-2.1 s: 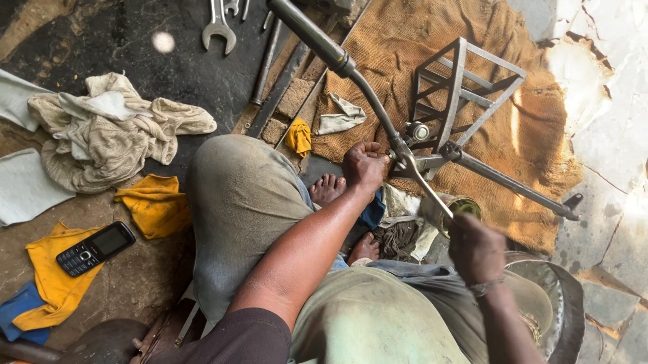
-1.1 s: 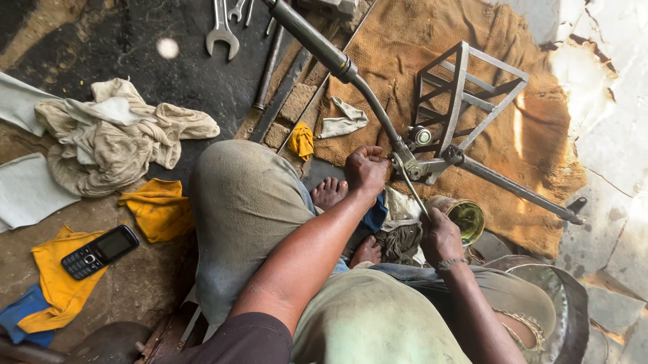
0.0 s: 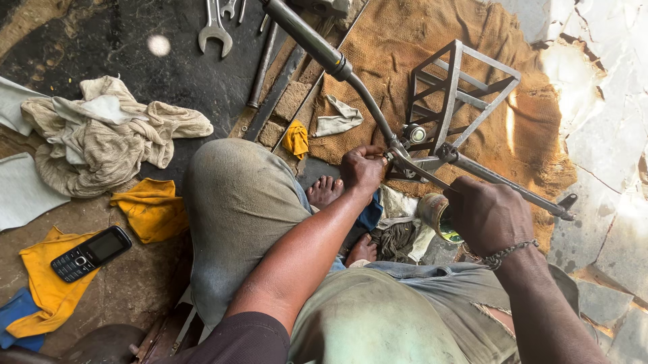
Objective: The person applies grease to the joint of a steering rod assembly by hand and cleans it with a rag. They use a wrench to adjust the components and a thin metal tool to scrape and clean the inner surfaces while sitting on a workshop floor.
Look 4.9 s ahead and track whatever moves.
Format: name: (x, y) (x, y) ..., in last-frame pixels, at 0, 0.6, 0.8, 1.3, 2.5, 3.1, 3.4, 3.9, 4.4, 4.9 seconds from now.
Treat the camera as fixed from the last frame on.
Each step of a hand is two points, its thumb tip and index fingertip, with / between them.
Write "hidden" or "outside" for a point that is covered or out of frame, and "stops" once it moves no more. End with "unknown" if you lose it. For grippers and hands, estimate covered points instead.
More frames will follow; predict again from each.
long steel wrench: (425, 175) (425, 187) (415, 188) (425, 192) (422, 177) (420, 177) (418, 182) (427, 194) (419, 158) (396, 142)
right hand: (445, 193)/(452, 195) (449, 214)/(450, 214) (433, 215)/(432, 215) (447, 219)/(451, 227) (441, 201)/(447, 203) (438, 196)/(445, 204) (434, 203)/(435, 208) (441, 221)/(444, 226) (434, 157)/(438, 166) (416, 121)/(418, 138)

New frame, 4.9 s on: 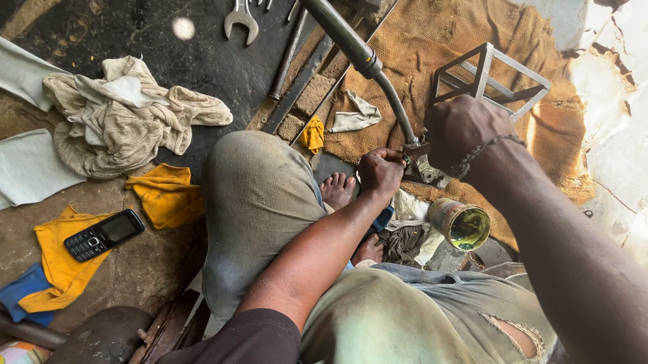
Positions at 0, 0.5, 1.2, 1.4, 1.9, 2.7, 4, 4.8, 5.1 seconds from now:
long steel wrench: (421, 150) (442, 176) (455, 197) (458, 181) (437, 167) (435, 200) (442, 191) (450, 183) (441, 180)
right hand: (445, 129)/(445, 147) (461, 191)/(468, 198) (482, 226)/(485, 224) (482, 196)/(484, 195) (452, 170)/(460, 182) (453, 231)/(453, 226) (459, 220)/(461, 215) (474, 196)/(477, 205) (460, 192)/(468, 205)

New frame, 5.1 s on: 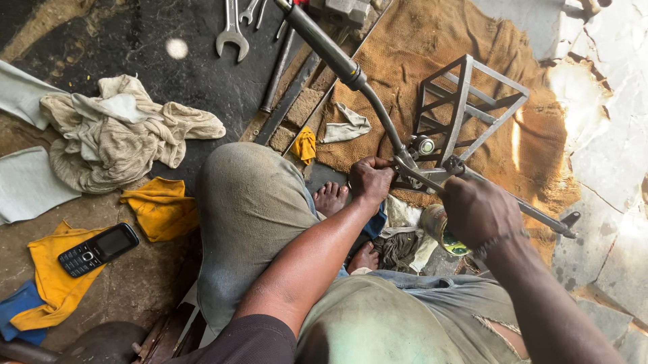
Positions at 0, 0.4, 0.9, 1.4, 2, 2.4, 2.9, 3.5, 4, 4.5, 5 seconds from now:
long steel wrench: (424, 180) (421, 195) (439, 202) (425, 175) (424, 192) (437, 200) (432, 186) (419, 195) (410, 196) (398, 203) (394, 215)
small metal spanner: (391, 167) (393, 168) (394, 164) (390, 165) (391, 165) (392, 165) (394, 167) (386, 167) (380, 170) (375, 173) (270, 102)
left hand: (395, 169)/(393, 168) (393, 169)/(393, 168) (394, 165)/(392, 166) (395, 164)/(391, 165) (391, 167)/(391, 164) (393, 168)/(391, 166) (394, 168)/(392, 168) (386, 170)/(387, 169) (380, 171)/(380, 170) (376, 167)/(372, 167) (281, 59)/(267, 66)
right hand: (442, 191)/(450, 203) (437, 224)/(440, 223) (462, 228)/(464, 229) (442, 182)/(448, 190) (442, 221)/(443, 215) (462, 230)/(462, 225) (454, 206)/(456, 205) (437, 224)/(442, 227) (425, 222)/(433, 224) (411, 225)/(416, 232) (411, 237)/(414, 239)

